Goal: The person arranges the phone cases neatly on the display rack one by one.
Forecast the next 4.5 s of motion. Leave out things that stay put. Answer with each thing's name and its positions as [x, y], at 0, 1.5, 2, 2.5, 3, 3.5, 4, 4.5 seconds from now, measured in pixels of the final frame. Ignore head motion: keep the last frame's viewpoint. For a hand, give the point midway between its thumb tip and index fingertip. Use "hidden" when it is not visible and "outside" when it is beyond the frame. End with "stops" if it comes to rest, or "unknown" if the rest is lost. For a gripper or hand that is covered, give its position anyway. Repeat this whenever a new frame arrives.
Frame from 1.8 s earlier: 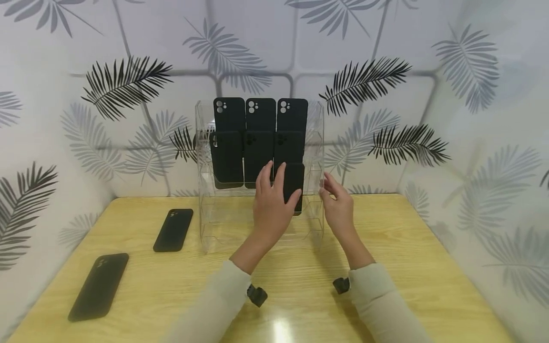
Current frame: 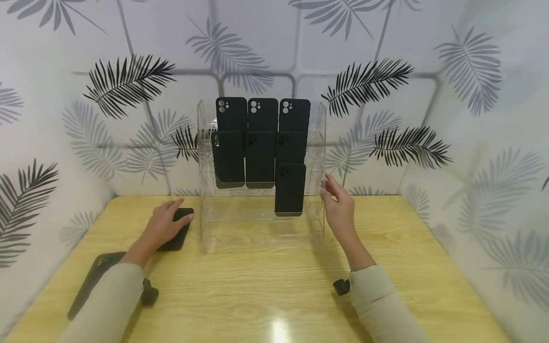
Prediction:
black phone case: [175, 229] [175, 239] [176, 229] [180, 223] [199, 215] [224, 206] [241, 193] [256, 184]
left hand: [197, 205] [197, 217] [194, 206] [199, 201] [218, 193] [238, 185] [254, 173] [265, 166]

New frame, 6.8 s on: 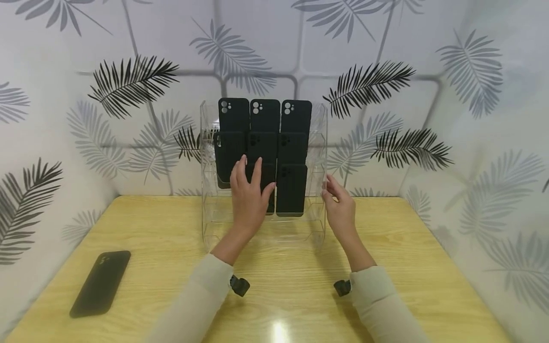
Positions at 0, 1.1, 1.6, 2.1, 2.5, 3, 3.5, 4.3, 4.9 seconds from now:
black phone case: [101, 283] [101, 283] [101, 283] [102, 282] [105, 284] [108, 277] [127, 264] [160, 235] [193, 218]
left hand: [270, 171] [173, 219] [140, 245] [137, 249] [141, 248] [142, 242] [155, 230] [183, 205] [213, 195]

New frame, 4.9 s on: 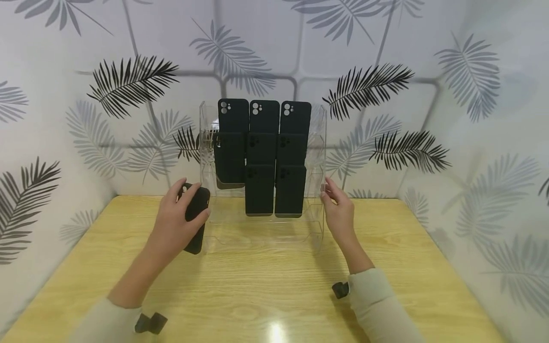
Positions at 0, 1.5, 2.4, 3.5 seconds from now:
black phone case: [192, 218] [228, 180] [230, 189] [232, 188]
left hand: [212, 196] [241, 161] [244, 170] [244, 170]

